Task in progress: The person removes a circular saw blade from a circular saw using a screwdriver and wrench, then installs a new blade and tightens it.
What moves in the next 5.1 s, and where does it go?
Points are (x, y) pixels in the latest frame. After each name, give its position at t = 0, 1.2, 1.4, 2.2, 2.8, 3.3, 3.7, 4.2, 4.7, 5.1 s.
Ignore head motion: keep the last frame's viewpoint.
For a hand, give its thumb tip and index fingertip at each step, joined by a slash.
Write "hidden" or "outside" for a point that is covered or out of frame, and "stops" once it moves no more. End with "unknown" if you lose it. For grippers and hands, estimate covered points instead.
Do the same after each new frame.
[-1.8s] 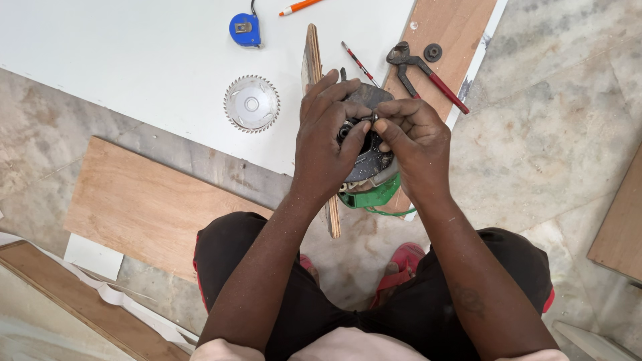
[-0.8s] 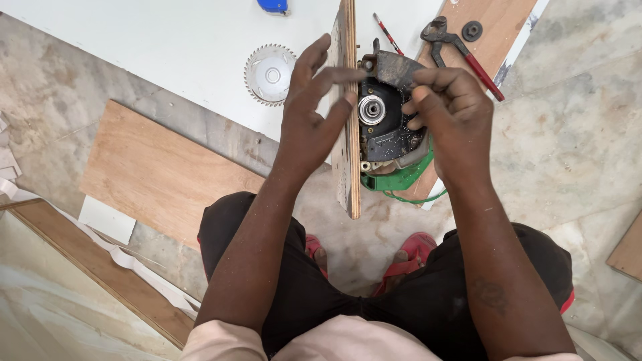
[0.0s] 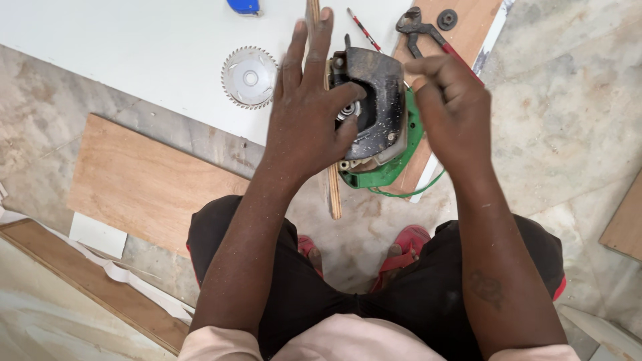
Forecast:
green circular saw with plywood base: (365, 115) (362, 117) (365, 111) (380, 117) (369, 127) (368, 124) stops
left hand: (344, 114)/(353, 105) (312, 56)/(302, 46) (293, 45)/(282, 7) (334, 43)/(329, 22) (363, 39)/outside (348, 42)/outside (354, 74)/(353, 54) (352, 61)/(362, 40) (354, 38)/(353, 26) (388, 13)/(367, 21)
right hand: (426, 87)/(409, 74) (417, 79)/(432, 82) (414, 78)/(426, 78) (415, 106)/(405, 101) (407, 110)/(409, 74) (396, 109)/(400, 77) (396, 110)/(397, 82) (400, 110)/(396, 89) (400, 111)/(397, 86) (397, 107)/(392, 90)

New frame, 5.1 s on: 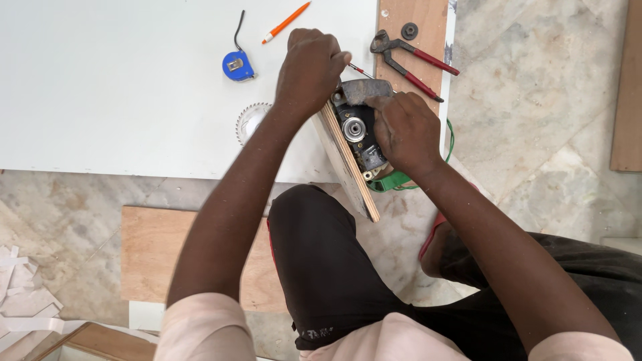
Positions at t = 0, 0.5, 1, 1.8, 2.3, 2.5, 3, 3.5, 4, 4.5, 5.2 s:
green circular saw with plywood base: (360, 134) (358, 135) (376, 122) (374, 125) (370, 123) (371, 119) (380, 115) (376, 131) (370, 140) stops
silver toothed saw blade: (254, 123) (254, 123) (254, 123) (254, 123) (254, 123) (254, 123) (254, 123) (254, 123) (254, 123) (258, 143) (253, 125)
small dark blade bolt: hidden hidden hidden (429, 89) (432, 81) (427, 72) (428, 82) (428, 93) (429, 104) hidden hidden
left hand: (346, 55)/(332, 66) (343, 56)/(319, 27) (326, 59)/(292, 48) (307, 63)/(286, 60) (304, 60)/(282, 62) (308, 47)/(282, 61) (312, 41)/(294, 57) (318, 60)/(309, 74) (279, 173)/(244, 147) (280, 157)/(231, 131) (263, 141)/(260, 137)
right hand: (377, 115)/(369, 102) (377, 113)/(371, 102) (401, 97)/(394, 90) (445, 60)/(418, 66) (451, 66)/(423, 55) (431, 74)/(414, 54) (417, 58)/(403, 56) (409, 64)/(403, 63) (420, 72)/(421, 70) (408, 101)/(406, 96) (410, 93)/(407, 93)

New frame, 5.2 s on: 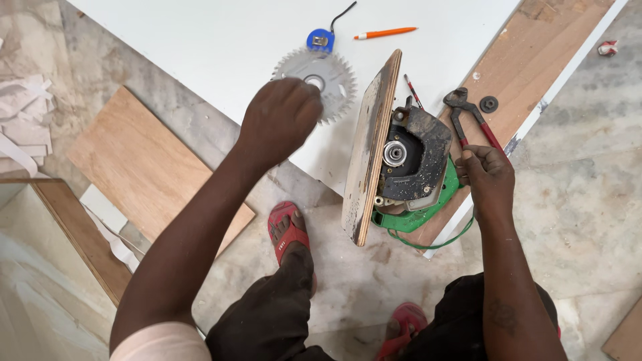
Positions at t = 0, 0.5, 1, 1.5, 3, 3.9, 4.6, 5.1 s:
silver toothed saw blade: (314, 86) (388, 119) (439, 126) (439, 150) (501, 175) (502, 172) (507, 139) (504, 144)
left hand: (313, 108)/(312, 103) (364, 155)/(359, 171) (418, 183)/(392, 179) (432, 188)/(409, 194) (437, 168)/(438, 160) (427, 162)/(432, 152) (450, 136)/(444, 147) (432, 124)/(438, 150)
right hand: (467, 151)/(465, 150) (469, 151)/(467, 148) (470, 153)/(468, 149) (481, 155)/(472, 148) (543, 176)/(507, 187) (539, 174)/(499, 173) (553, 169)/(520, 174) (528, 166)/(512, 182)

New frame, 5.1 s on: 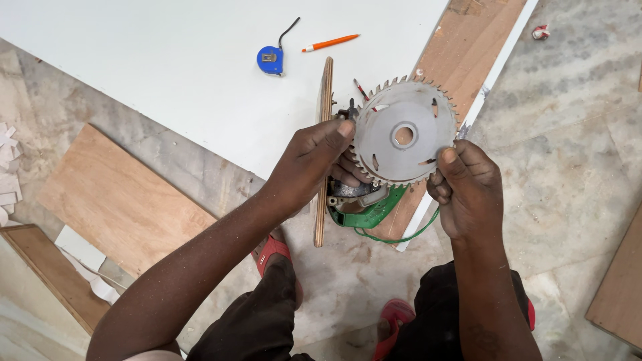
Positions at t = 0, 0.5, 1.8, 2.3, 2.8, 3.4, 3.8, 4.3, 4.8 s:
green circular saw with plywood base: (353, 176) (353, 176) (353, 176) (353, 176) (353, 176) (339, 165) (333, 167) (338, 173) (325, 168)
silver toothed saw blade: (404, 135) (405, 138) (404, 148) (409, 146) (398, 159) (297, 64) (324, 59) (352, 74) (301, 65)
left hand: (345, 124)/(365, 147) (356, 139)/(365, 156) (372, 170)/(366, 151) (366, 156)/(368, 143) (349, 158)/(358, 149) (273, 90)/(264, 72) (313, 86)/(306, 75) (337, 98)/(332, 88) (292, 93)/(288, 82)
right hand: (450, 149)/(442, 166) (452, 148)/(444, 165) (433, 162)/(432, 154) (446, 157)/(445, 155) (425, 163)/(430, 150) (363, 168)/(367, 164) (368, 168)/(377, 163) (381, 163)/(385, 163) (430, 111)/(430, 95)

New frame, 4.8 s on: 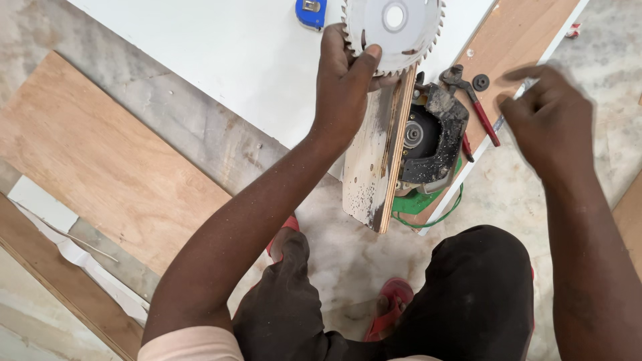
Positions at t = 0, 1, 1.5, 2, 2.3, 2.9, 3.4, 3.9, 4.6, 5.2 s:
silver toothed saw blade: (394, 17) (416, 26) (418, 29) (418, 29) (418, 29) (413, 35) (411, 35) (415, 35) (410, 37) (411, 41)
left hand: (375, 49)/(367, 34) (394, 54)/(385, 38) (395, 56)/(387, 41) (395, 57)/(387, 35) (396, 56)/(385, 34) (388, 53)/(372, 19) (388, 51)/(370, 21) (392, 50)/(377, 24) (387, 52)/(374, 21) (387, 55)/(374, 20)
right hand: (509, 101)/(510, 85) (417, 153)/(410, 164) (418, 166)/(405, 150) (413, 145)/(413, 145) (426, 156)/(417, 145) (419, 143)/(406, 136) (424, 148)/(410, 150) (416, 143)/(407, 153) (448, 130)/(428, 135) (419, 146)/(409, 147)

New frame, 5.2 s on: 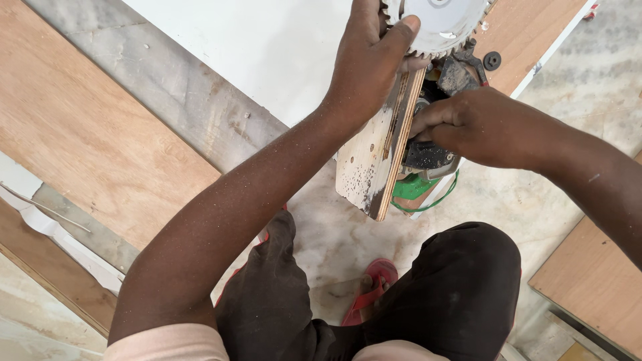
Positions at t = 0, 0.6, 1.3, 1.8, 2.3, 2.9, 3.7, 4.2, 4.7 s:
silver toothed saw blade: (437, 9) (441, 8) (444, 7) (441, 7) (431, 10) outside outside hidden hidden
right hand: (428, 134)/(415, 134) (421, 138)/(409, 142) (421, 136)/(413, 145) (435, 134)/(419, 138) (431, 135)/(420, 127) (436, 145)/(416, 137) (427, 140)/(417, 130) (400, 105)/(402, 97) (288, 92)/(283, 85)

